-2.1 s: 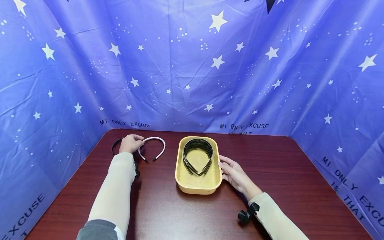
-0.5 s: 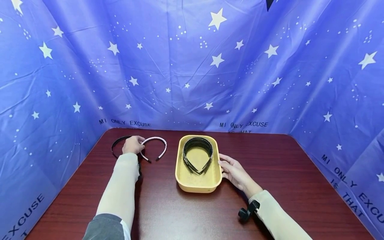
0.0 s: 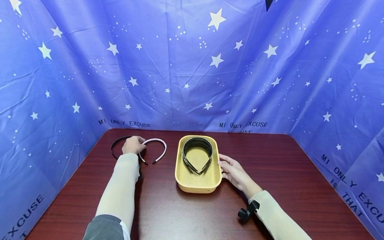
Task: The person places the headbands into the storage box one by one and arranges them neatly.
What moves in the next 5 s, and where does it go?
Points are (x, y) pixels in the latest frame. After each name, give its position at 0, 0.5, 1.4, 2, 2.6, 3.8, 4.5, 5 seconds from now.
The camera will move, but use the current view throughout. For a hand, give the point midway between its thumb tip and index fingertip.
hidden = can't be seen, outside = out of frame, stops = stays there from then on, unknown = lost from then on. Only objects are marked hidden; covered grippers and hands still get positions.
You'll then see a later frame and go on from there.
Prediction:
pale pink headband: (155, 139) (155, 139) (157, 133) (161, 125) (166, 123) (188, 126) (197, 131) (198, 135)
left hand: (145, 144) (146, 144) (148, 138) (152, 132) (156, 130) (179, 131) (189, 136) (191, 139)

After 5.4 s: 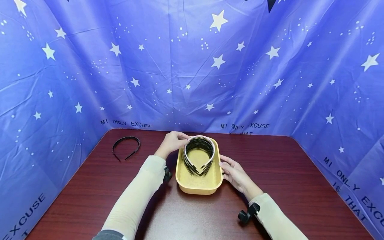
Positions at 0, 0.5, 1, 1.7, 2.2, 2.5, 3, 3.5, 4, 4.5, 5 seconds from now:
left hand: (192, 141) (190, 142) (190, 143) (189, 141) (179, 137) (169, 132) (151, 127) (134, 128) (124, 133) (117, 143) (117, 147)

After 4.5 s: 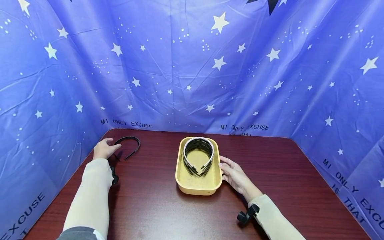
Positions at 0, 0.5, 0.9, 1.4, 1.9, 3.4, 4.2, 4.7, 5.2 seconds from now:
thin black headband: (128, 137) (129, 137) (129, 138) (129, 139) (132, 140) (142, 133) (158, 122) (168, 122) (178, 124)
left hand: (117, 143) (117, 147) (113, 149) (113, 151) (116, 151) (126, 142) (142, 132) (154, 131) (164, 133)

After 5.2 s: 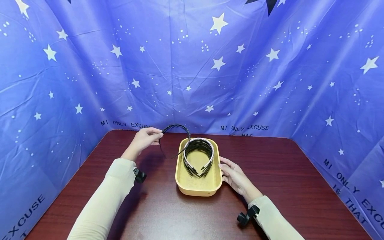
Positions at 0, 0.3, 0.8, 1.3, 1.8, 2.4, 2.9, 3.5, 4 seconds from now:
thin black headband: (176, 125) (182, 127) (193, 130) (198, 133) (199, 135) stops
left hand: (164, 134) (170, 136) (182, 140) (188, 142) (188, 145) stops

